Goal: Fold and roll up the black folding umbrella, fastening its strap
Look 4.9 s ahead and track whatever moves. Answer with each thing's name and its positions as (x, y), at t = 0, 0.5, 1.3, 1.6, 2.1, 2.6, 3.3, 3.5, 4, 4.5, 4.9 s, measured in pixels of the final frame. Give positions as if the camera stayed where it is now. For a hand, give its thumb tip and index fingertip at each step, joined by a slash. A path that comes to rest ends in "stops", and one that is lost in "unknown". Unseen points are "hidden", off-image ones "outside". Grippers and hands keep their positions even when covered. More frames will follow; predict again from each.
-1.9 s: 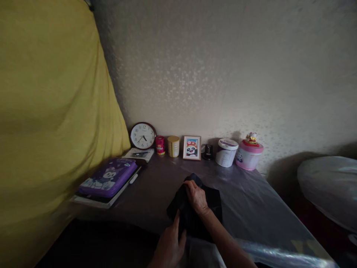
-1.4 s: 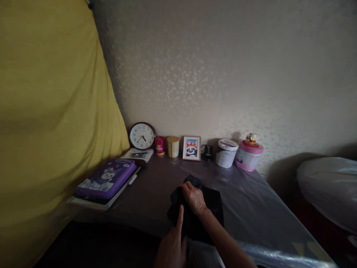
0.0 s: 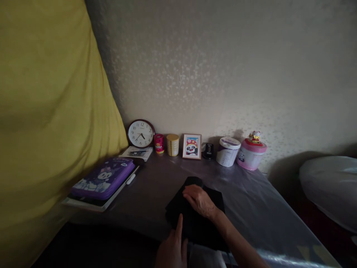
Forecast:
left hand: (182, 240)/(181, 215) (182, 236)/(178, 214) (181, 232)/(178, 212) (181, 231)/(177, 211) (181, 231)/(177, 212) (181, 234)/(177, 215) (181, 234)/(184, 212) (181, 235)/(183, 213) (181, 234)/(181, 212) (180, 232)/(179, 211) (179, 232)/(178, 211)
right hand: (185, 195)/(181, 192) (216, 185)/(212, 183) (223, 212)/(215, 210) (216, 204)/(209, 203) (190, 188)/(186, 187) (182, 191)/(178, 190) (186, 195)/(182, 193) (190, 198)/(186, 196) (187, 192)/(183, 190) (213, 188)/(208, 186) (225, 212)/(218, 207)

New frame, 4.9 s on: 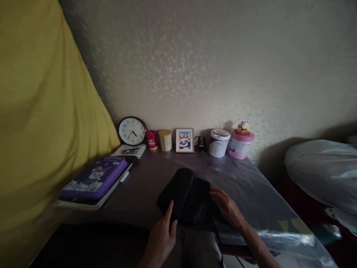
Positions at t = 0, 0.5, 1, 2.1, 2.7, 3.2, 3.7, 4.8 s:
right hand: (216, 198)/(209, 195) (214, 199)/(206, 195) (195, 183)/(189, 182) (172, 183)/(168, 183) (182, 181)/(178, 179) (176, 184)/(173, 183) (165, 197)/(164, 201) (207, 184)/(205, 182)

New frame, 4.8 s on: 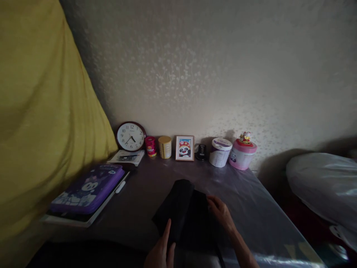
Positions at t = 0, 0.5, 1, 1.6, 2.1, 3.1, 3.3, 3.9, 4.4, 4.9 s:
left hand: (170, 243)/(170, 220) (170, 243)/(169, 220) (171, 239)/(168, 219) (172, 239)/(170, 221) (172, 242)/(161, 217) (173, 245)/(172, 223) (173, 245)/(173, 224) (172, 244)/(172, 222) stops
right hand: (208, 200)/(206, 197) (208, 213)/(201, 205) (205, 210)/(200, 207) (179, 195)/(174, 195) (174, 196)/(170, 197) (185, 190)/(181, 186) (174, 213)/(170, 211) (212, 197)/(207, 195) (216, 208)/(209, 204) (214, 223)/(201, 216)

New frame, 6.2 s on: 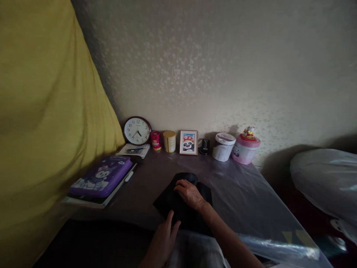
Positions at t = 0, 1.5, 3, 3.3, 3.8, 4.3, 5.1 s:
left hand: (176, 222)/(174, 212) (177, 222)/(175, 207) (177, 220)/(173, 206) (175, 217)/(172, 204) (177, 222)/(174, 207) (177, 224)/(174, 212) (178, 224)/(176, 207)
right hand: (178, 190)/(174, 191) (186, 185)/(182, 183) (205, 192)/(204, 189) (200, 183)/(200, 179) (187, 182)/(190, 175) (184, 188)/(183, 180) (189, 185)/(184, 183)

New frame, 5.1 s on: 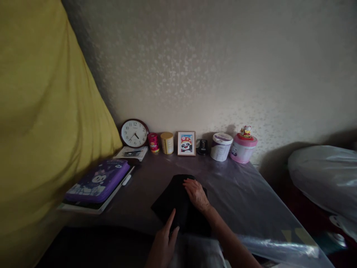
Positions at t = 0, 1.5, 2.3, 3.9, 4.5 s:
right hand: (187, 187)/(182, 185) (206, 196)/(204, 193) (196, 189)/(197, 182) (194, 185)/(190, 180) unknown

